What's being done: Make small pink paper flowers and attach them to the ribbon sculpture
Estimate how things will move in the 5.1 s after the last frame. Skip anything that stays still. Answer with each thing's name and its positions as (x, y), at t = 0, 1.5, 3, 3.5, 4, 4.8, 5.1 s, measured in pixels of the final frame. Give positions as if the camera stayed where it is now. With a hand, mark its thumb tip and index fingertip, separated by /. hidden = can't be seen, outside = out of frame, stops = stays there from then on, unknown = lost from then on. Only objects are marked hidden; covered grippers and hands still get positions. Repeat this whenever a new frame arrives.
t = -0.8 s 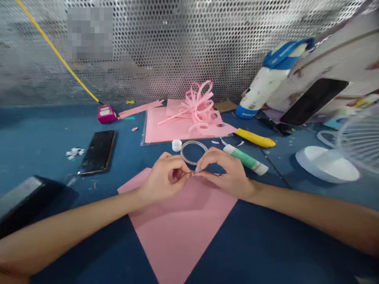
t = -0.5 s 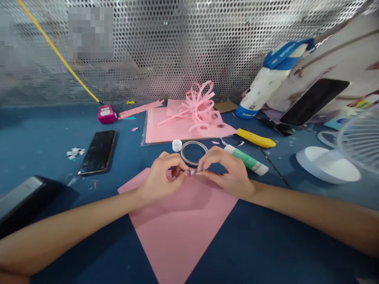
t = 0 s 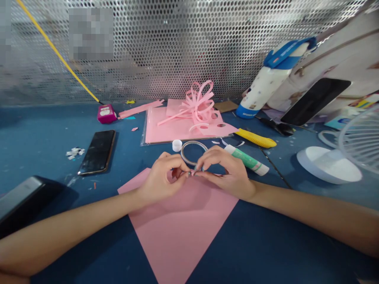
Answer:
small pink paper piece: (192, 173) (184, 159) (192, 167) (190, 176) (193, 168) (195, 170) (196, 173)
white tape backing strip: hidden (196, 166) (196, 184) stops
left hand: (187, 171)/(187, 179) (177, 158)/(177, 166) (184, 166)/(183, 174) (184, 176)/(184, 181) (186, 166)/(184, 175) (187, 168)/(189, 172) (189, 168)/(194, 173)
right hand: (197, 172)/(204, 172) (202, 164)/(204, 170) (198, 168)/(200, 164) (198, 175)/(190, 178) (198, 167)/(201, 165) (196, 172)/(195, 169) (196, 174)/(198, 175)

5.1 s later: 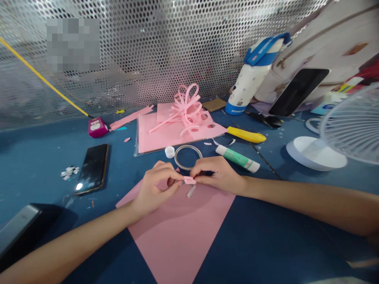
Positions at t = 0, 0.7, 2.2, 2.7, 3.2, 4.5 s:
left hand: (181, 177)/(187, 181) (183, 177)/(186, 181) (188, 185)/(189, 188) (190, 189)/(188, 190) (189, 187)/(189, 189) (189, 185)/(189, 186)
right hand: (190, 182)/(192, 182) (190, 182)/(193, 181) (191, 184)/(189, 184) (189, 187)/(190, 182) (187, 188)/(189, 180) (187, 191)/(191, 191)

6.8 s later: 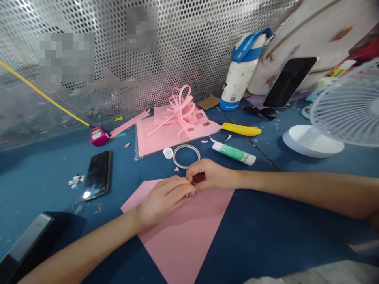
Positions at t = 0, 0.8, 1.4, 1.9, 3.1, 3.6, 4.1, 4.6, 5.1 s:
small pink paper piece: (189, 194) (187, 196) (186, 191) (180, 176) (177, 176) (178, 175) (181, 172) (179, 173) (181, 179)
left hand: (191, 194)/(195, 194) (189, 195)/(190, 199) (190, 193)/(193, 187) (185, 181)/(181, 174) (178, 175)/(180, 177) (183, 179)/(183, 176) (184, 176)/(183, 172) (180, 177)/(180, 168) (183, 181)/(186, 179)
right hand: (189, 192)/(192, 190) (187, 196)/(191, 192) (186, 197)/(187, 190) (184, 180)/(189, 178) (178, 178)/(183, 175) (183, 177)/(187, 180) (182, 173)/(186, 174) (184, 171)/(182, 171) (182, 174)/(181, 177)

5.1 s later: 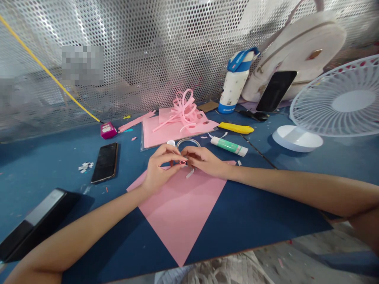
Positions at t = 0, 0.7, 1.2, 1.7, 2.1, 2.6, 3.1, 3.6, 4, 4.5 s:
left hand: (185, 164)/(187, 161) (187, 162)/(178, 147) (187, 164)/(179, 147) (188, 167)/(184, 149) (187, 165)/(180, 148) (183, 163)/(181, 161) (182, 162)/(179, 156) (184, 167)/(180, 161) (188, 168)/(186, 162) (187, 167)/(182, 165)
right hand: (184, 159)/(183, 162) (182, 165)/(179, 158) (183, 164)/(179, 160) (183, 167)/(182, 165) (182, 168)/(176, 156) (184, 161)/(179, 162) (186, 159)/(185, 160) (184, 165)/(184, 166) (186, 163)/(183, 165) (190, 165)/(178, 169)

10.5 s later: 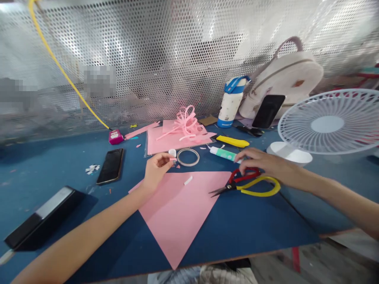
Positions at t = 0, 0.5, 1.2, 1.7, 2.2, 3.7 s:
small pink paper piece: (173, 159) (174, 159) (182, 163) (187, 168) (188, 167) (189, 170)
red and yellow scissors: hidden (245, 194) (207, 165) (208, 170) stops
left hand: (178, 161)/(174, 159) (178, 161)/(176, 158) (182, 166)/(182, 163) (188, 174)/(189, 169) (189, 171)/(186, 168) (194, 173)/(187, 171)

